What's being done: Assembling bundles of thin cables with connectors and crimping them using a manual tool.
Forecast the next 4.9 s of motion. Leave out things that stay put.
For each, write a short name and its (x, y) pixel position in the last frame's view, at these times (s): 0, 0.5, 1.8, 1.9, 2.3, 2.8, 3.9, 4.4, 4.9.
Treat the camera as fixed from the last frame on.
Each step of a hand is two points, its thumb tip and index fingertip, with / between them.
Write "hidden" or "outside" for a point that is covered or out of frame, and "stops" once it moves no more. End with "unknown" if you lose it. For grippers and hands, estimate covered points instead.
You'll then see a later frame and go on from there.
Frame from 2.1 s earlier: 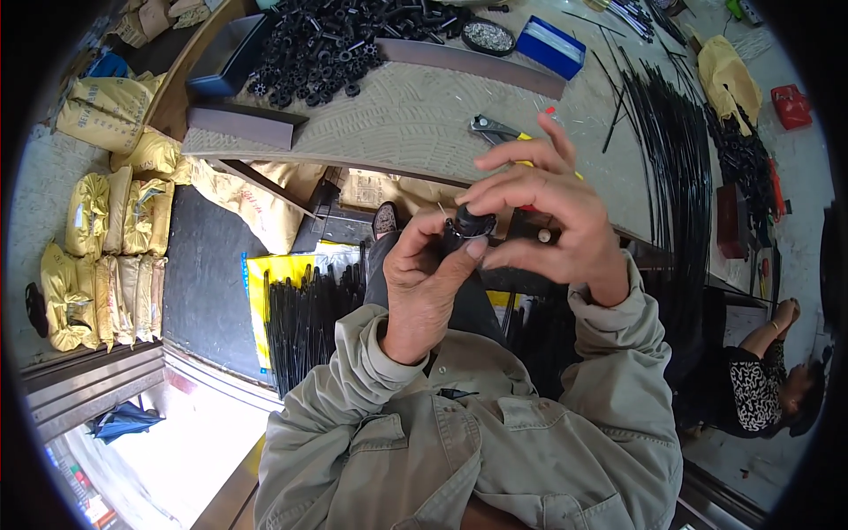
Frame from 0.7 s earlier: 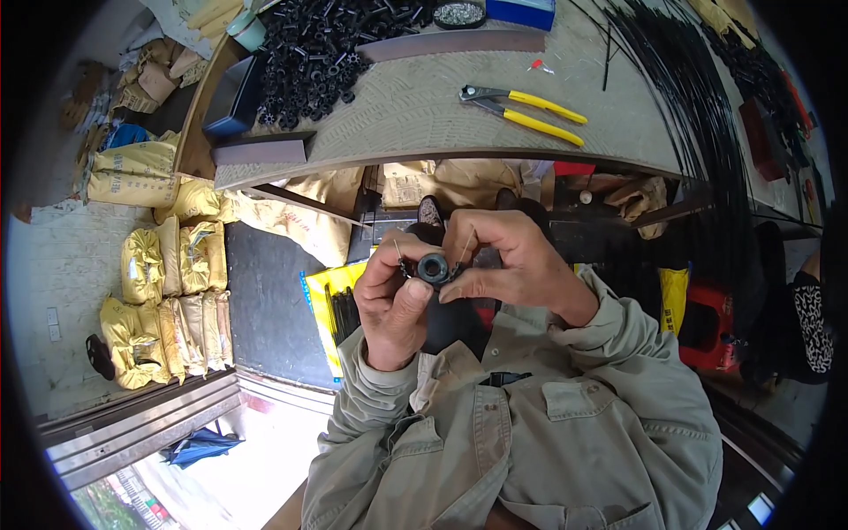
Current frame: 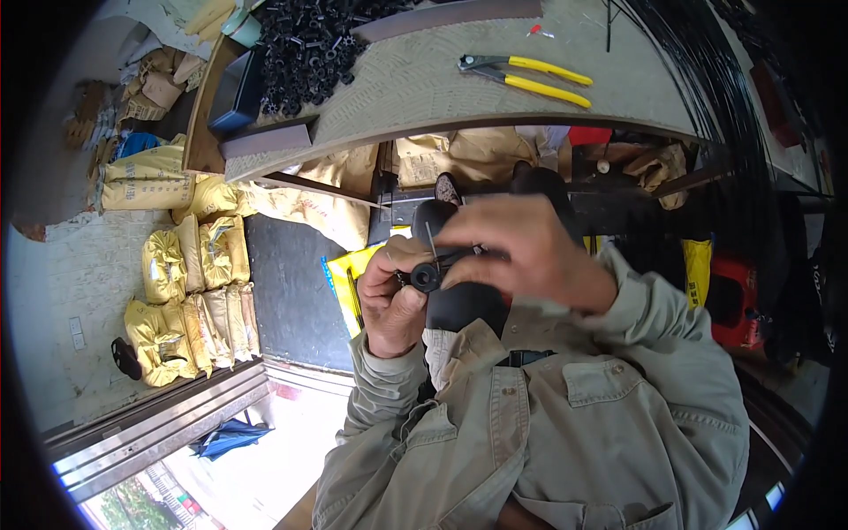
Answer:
black rod bundle with round connector: (425, 276) (428, 239) (426, 257) (408, 241) (409, 239) (409, 239) (440, 291) (470, 299) (440, 263)
yellow-handled pliers: (522, 76) (522, 76) (522, 76) (522, 76) (519, 60) (535, 170) (544, 273) (569, 291) (530, 241)
left hand: (422, 295)/(426, 271) (433, 257)/(417, 227) (463, 284)/(458, 237) (404, 260)/(443, 227) (398, 257)/(445, 237) (391, 258)/(436, 226) (485, 330)/(472, 252) (499, 338)/(501, 261) (479, 274)/(464, 221)
right hand: (451, 294)/(449, 255) (446, 253)/(443, 215) (485, 246)/(467, 233) (519, 114)/(522, 92) (532, 75)/(546, 62) (504, 130)/(471, 121) (579, 301)/(538, 239) (593, 304)/(552, 257) (545, 239)/(531, 217)

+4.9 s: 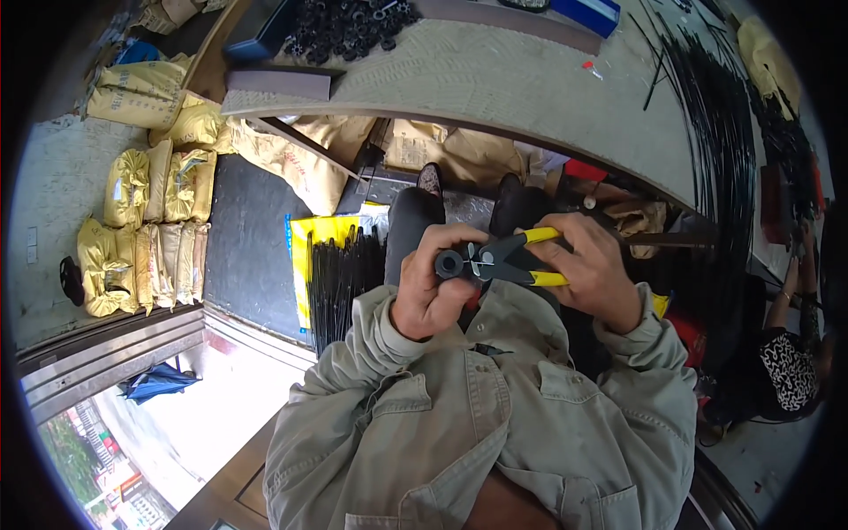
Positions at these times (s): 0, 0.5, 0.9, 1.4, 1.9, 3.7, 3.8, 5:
black rod bundle with round connector: (448, 264) (448, 233) (421, 212) (403, 206) (406, 200) (392, 280) (385, 280) (411, 261)
yellow-handled pliers: (519, 258) (581, 18) outside outside outside (490, 267) (494, 271) (500, 257)
left hand: (487, 286)/(481, 228) (438, 239)/(469, 204) (406, 216)/(448, 194) (385, 207)/(432, 192) (391, 199)/(434, 184) (364, 308)/(432, 260) (356, 305)/(424, 258) (397, 282)/(446, 237)
right hand: (542, 264)/(537, 241) (555, 52)/(556, 46) (537, 8)/(538, 0) outside outside (473, 282)/(482, 267) (496, 275)/(504, 262) (544, 268)/(532, 249)

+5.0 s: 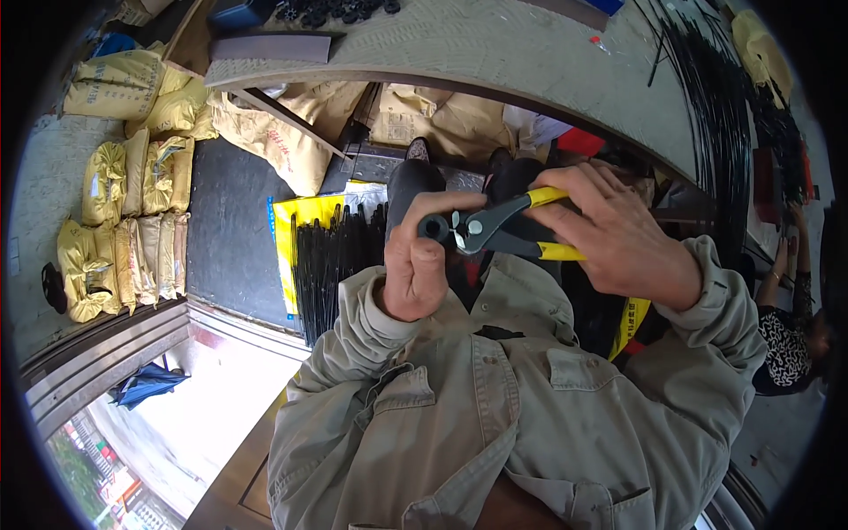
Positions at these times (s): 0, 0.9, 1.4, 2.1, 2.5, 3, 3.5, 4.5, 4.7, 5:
black rod bundle with round connector: (433, 228) (199, 311) hidden hidden hidden hidden hidden hidden hidden hidden
yellow-handled pliers: (519, 225) (638, 93) (653, 100) stops
bundle of thin black rods: hidden hidden hidden hidden (698, 87) (745, 70) hidden outside outside outside
left hand: (425, 250)/(465, 203) (124, 481)/(95, 426) (298, 222)/(286, 214) (468, 255)/(466, 239) (456, 250)/(453, 240) (456, 249)/(451, 240) (457, 247)/(451, 242) outside outside outside
right hand: (565, 236)/(554, 215) (633, 105)/(636, 84) (685, 139)/(701, 121) (684, 124)/(697, 118) (685, 115)/(691, 116) (731, 77)/(723, 89) unknown

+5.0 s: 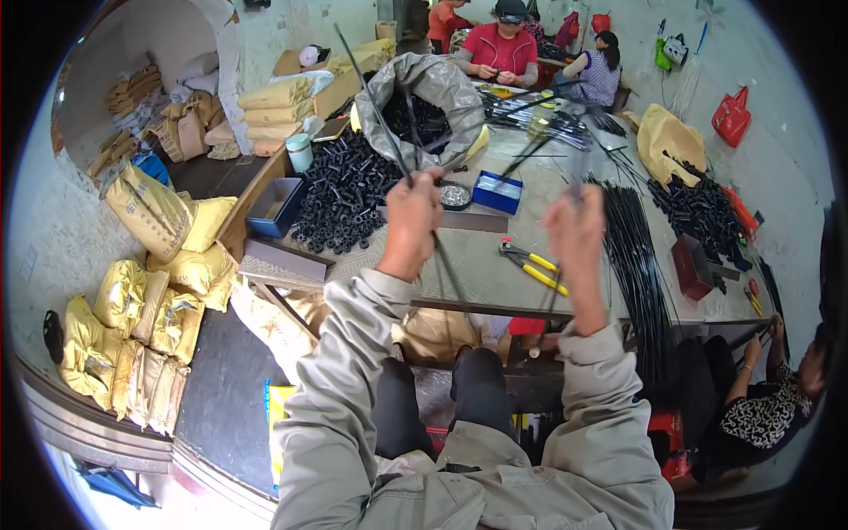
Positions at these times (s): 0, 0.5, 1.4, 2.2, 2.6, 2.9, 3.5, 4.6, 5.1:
bundle of thin black rods: (408, 179) (474, 179) (414, 193) (477, 209) (472, 212) (472, 217) (450, 206) (476, 234) (463, 261)
few spare thin black rods: hidden hidden hidden hidden hidden hidden (560, 136) (580, 226) (580, 226)
left hand: (424, 171)/(442, 178) (473, 171)/(493, 179) (421, 167)/(448, 167) (498, 188)/(500, 194) (495, 192)/(496, 199) (485, 187)/(498, 198) (470, 185)/(481, 193) (495, 230)/(510, 222) (429, 247)/(424, 227)
right hand: (567, 193)/(562, 200) (501, 232)/(492, 245) (581, 196)/(561, 203) (504, 265)/(507, 260) (502, 249)/(505, 248) (508, 235)/(514, 238) (597, 93)/(600, 99) (500, 269)/(496, 275) (481, 297)/(462, 307)

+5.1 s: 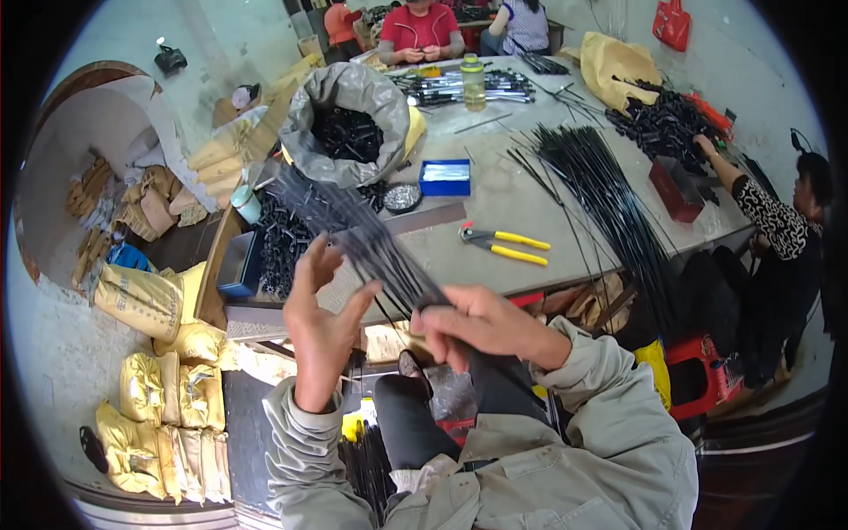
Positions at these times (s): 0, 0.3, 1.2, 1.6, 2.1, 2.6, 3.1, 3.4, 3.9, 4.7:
bundle of thin black rods: (404, 278) (389, 269) (405, 268) (400, 264) (408, 261) (408, 283) stops
left hand: (368, 273)/(359, 253) (394, 293)/(393, 276) (416, 338)/(416, 279) (421, 316)/(421, 274) (413, 312)/(426, 272) (402, 301)/(414, 266) (396, 297)/(413, 266) (399, 298)/(416, 266) (422, 313)/(417, 265) (425, 319)/(415, 266)
right hand: (432, 312)/(419, 325) (432, 330)/(418, 344) (419, 348)/(417, 342) (448, 269)/(443, 261) (453, 167)/(451, 167) (429, 205)/(422, 206) (426, 204)/(420, 205) (420, 203)/(418, 203) (424, 199)/(423, 197) (452, 165)/(453, 165)

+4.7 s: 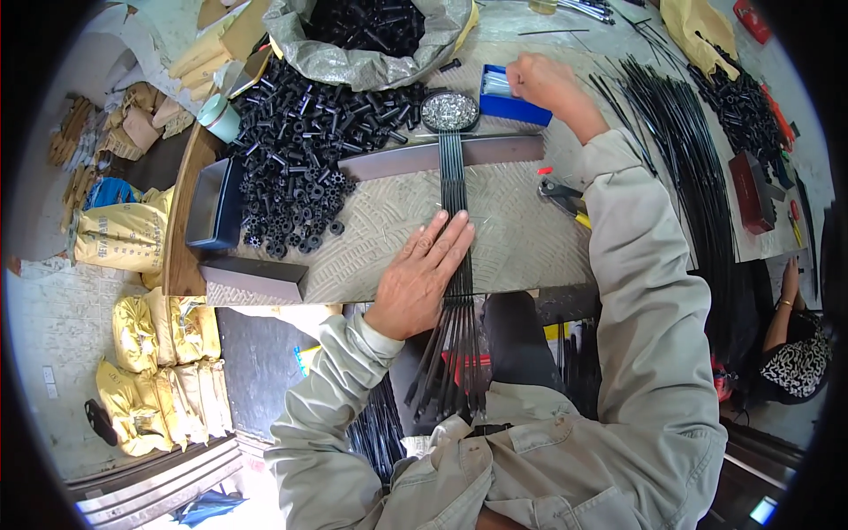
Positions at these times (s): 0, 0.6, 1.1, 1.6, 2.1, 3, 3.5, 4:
bundle of thin black rods: (457, 258) (459, 265) (459, 264) hidden hidden (460, 272) (460, 224) (459, 201)
left hand: (475, 302)/(470, 228) (481, 325)/(471, 240) (481, 322)/(468, 238) unknown
right hand: (523, 78)/(523, 79) (506, 86)/(503, 86) (485, 127)/(477, 127) (496, 129)/(488, 128) (484, 130)/(476, 130) (480, 121)/(479, 120) (526, 75)/(528, 78) (528, 71)/(525, 61)

